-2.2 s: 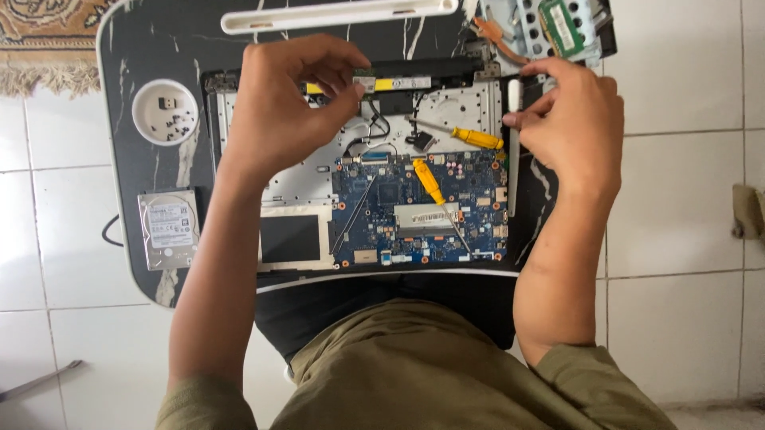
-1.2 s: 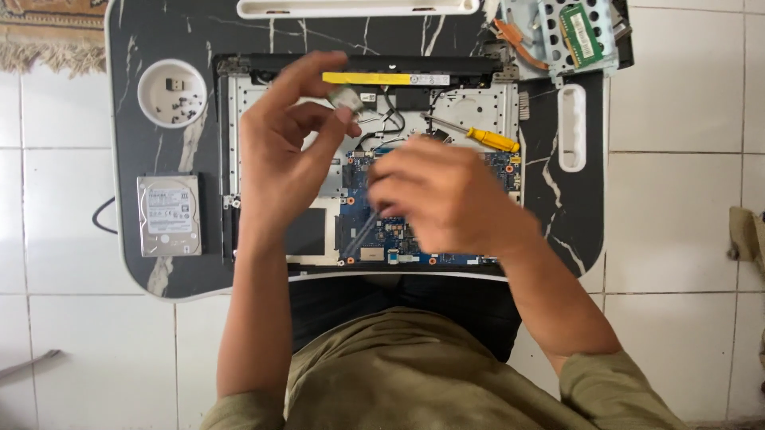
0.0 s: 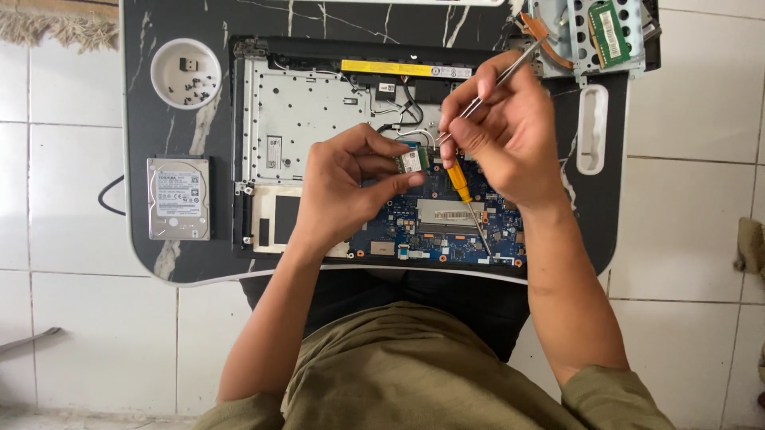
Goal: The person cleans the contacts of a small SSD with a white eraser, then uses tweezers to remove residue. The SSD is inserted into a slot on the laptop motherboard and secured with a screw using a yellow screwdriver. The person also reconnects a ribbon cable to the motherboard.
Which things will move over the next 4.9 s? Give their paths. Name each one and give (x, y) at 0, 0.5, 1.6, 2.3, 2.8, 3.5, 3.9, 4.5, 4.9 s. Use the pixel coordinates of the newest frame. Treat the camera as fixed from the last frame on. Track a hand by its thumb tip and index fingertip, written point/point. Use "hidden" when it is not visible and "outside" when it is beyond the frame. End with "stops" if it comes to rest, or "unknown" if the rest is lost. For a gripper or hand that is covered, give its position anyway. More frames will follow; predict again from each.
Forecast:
small green circuit card with white label: (414, 160) (414, 171) (418, 183) (421, 190) (421, 193) (420, 194) (424, 182) (416, 173) (416, 181)
metal tweezers: (490, 91) (496, 116) (507, 145) (504, 149) (501, 153) (500, 160) (522, 133) (510, 129) (508, 138)
left hand: (421, 181)/(401, 160) (419, 196)/(399, 162) (419, 199)/(426, 166) (420, 199)/(430, 174) (420, 199)/(429, 176) (420, 202)/(431, 178) (425, 199)/(423, 163) (407, 178)/(418, 169) (407, 181)/(419, 176)
right hand: (447, 122)/(481, 101) (451, 151)/(491, 121) (442, 181)/(479, 156) (443, 192)/(477, 163) (445, 196)/(474, 168) (435, 201)/(467, 180) (465, 171)/(489, 147) (452, 162)/(478, 142) (446, 169)/(474, 148)

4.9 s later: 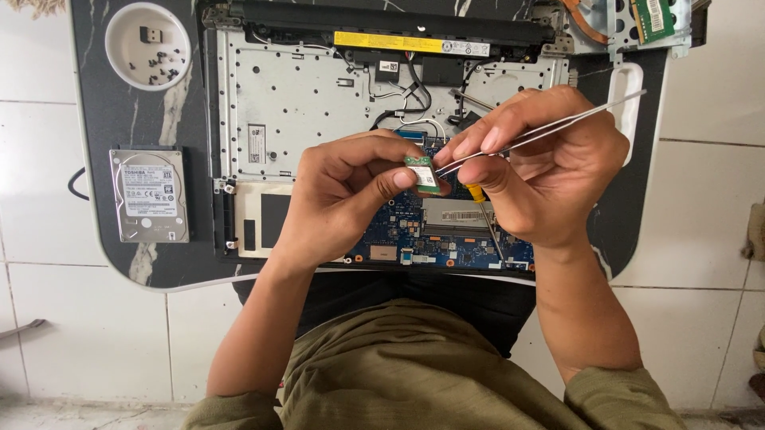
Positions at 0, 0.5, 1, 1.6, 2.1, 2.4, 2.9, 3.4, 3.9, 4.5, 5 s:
small green circuit card with white label: (422, 174) (427, 178) (430, 179) (435, 178) (439, 178) (350, 127) (307, 141) (365, 146) (467, 96) (452, 108) (447, 116)
metal tweezers: (541, 131) (542, 136) (545, 135) (548, 124) (557, 113) (466, 153) (397, 198) (423, 210) stops
left hand: (412, 175)/(425, 167) (418, 178)/(430, 170) (422, 181)/(432, 174) (432, 185)/(437, 173) (434, 187)/(437, 170) (344, 136)/(335, 108) (304, 150)/(287, 123) (358, 151)/(358, 131) (418, 131)/(442, 96) (432, 152)/(421, 128) (433, 153)/(423, 129)
right hand: (460, 163)/(493, 138) (458, 165)/(494, 139) (451, 155)/(488, 146) (450, 146)/(490, 139) (479, 128)/(502, 121) (414, 173)/(409, 161) (377, 231)/(367, 170) (398, 172)/(408, 145) (465, 77)/(469, 69) (451, 94)/(450, 93) (447, 95)/(438, 93)

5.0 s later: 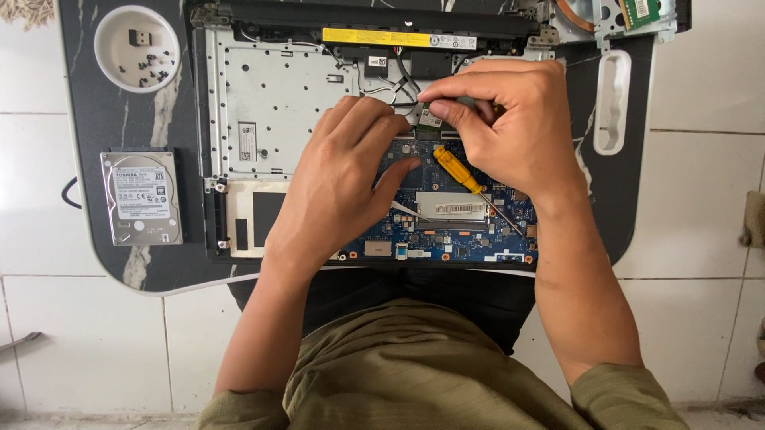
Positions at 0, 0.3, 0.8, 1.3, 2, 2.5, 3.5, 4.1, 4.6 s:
left hand: (417, 156)/(406, 133) (417, 157)/(409, 131) (419, 155)/(409, 130) (419, 139)/(414, 106) (421, 138)/(412, 109) stops
right hand: (427, 99)/(419, 98) (427, 101)/(419, 97) (424, 101)/(417, 99) (417, 107)/(419, 96) (420, 106)/(419, 102) (419, 107)/(418, 103) (417, 111)/(418, 102) stops

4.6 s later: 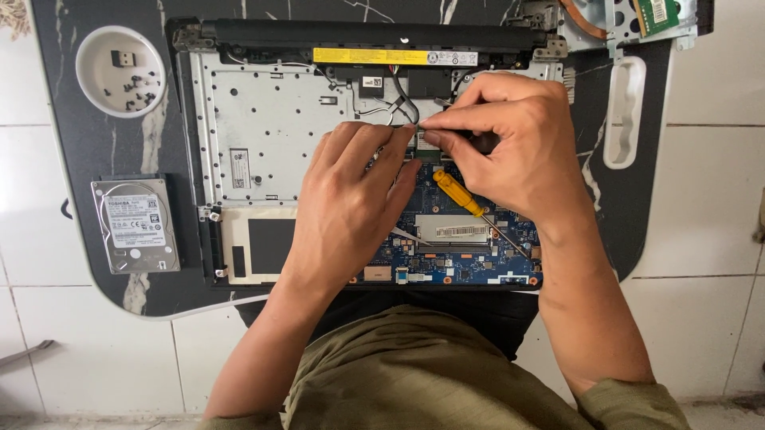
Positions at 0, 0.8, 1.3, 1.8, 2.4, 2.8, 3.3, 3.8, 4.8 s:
left hand: (417, 159)/(412, 131) (415, 158)/(416, 131) (407, 153)/(413, 132) (416, 155)/(411, 118) (416, 156)/(408, 129) (415, 153)/(408, 131) (350, 160)/(362, 134) (340, 179)/(347, 161) (381, 241)/(360, 243)
right hand: (413, 133)/(419, 122) (420, 135)/(434, 123) (423, 131)/(435, 126) (438, 128)/(433, 113) (420, 130)/(415, 116) (416, 129)/(413, 119) (424, 139)/(429, 129) (445, 136)/(441, 129) (500, 231)/(499, 221)

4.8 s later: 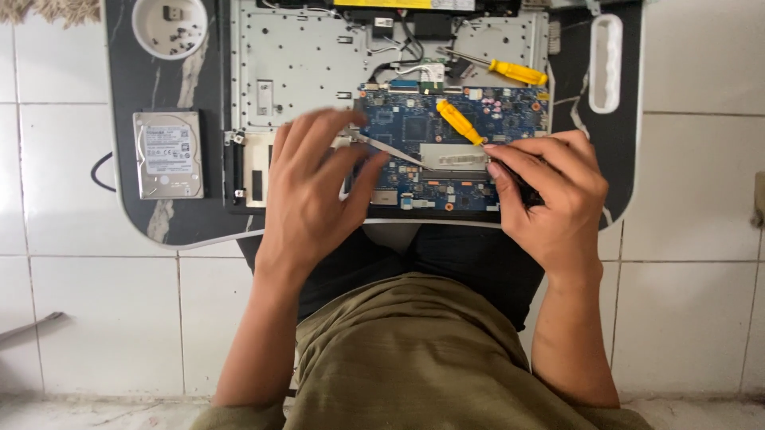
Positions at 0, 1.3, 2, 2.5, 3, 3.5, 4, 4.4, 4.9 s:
metal tweezers: (385, 147) (384, 159) (347, 137) (339, 123) (341, 130) (329, 129) (331, 127) (329, 128) (337, 143)
yellow screwdriver: (482, 143) (476, 156) (481, 157) (475, 155) (470, 162) (596, 135) (571, 145) (570, 152) (562, 209)
left hand: (385, 153)/(367, 159) (361, 157)/(375, 156) (315, 168)/(335, 137) (337, 149)/(338, 146) (334, 153)/(333, 149) (322, 156)/(335, 137) (338, 154)/(343, 145) (336, 154)/(339, 144) (353, 133)/(345, 119)
right hand: (490, 157)/(489, 149) (478, 157)/(482, 151) (484, 155)/(486, 143) (472, 158)/(480, 146) (455, 163)/(476, 157) (600, 135)/(607, 144) (574, 148)/(582, 153) (578, 139)/(587, 147) (506, 64)/(517, 70)

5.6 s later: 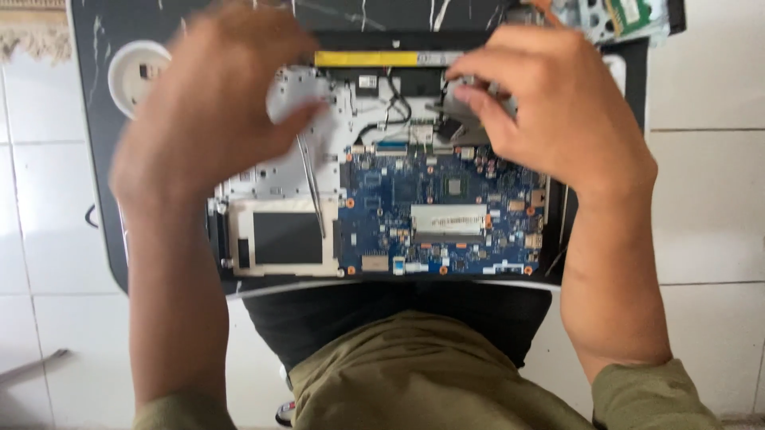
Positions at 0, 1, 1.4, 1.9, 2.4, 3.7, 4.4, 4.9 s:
metal tweezers: (312, 185) (312, 185) (312, 185) (312, 185) (312, 185) (331, 189) (322, 173) (322, 173)
yellow flathead screwdriver: (481, 120) (481, 120) (481, 120) (481, 120) (481, 120) (506, 83) (479, 83) (470, 53)
left hand: (322, 99)/(319, 54) (347, 128)/(341, 84) (331, 120)/(328, 86) (334, 127)/(332, 85) (343, 135)/(339, 91) (302, 129)/(317, 148) (234, 84)/(240, 65) (153, 93)/(157, 93)
right hand: (456, 92)/(451, 75) (439, 101)/(453, 83) (486, 99)/(483, 89) (472, 108)/(471, 106) (513, 70)/(511, 57) (510, 101)/(516, 85) (456, 110)/(453, 102) (442, 124)/(439, 120)

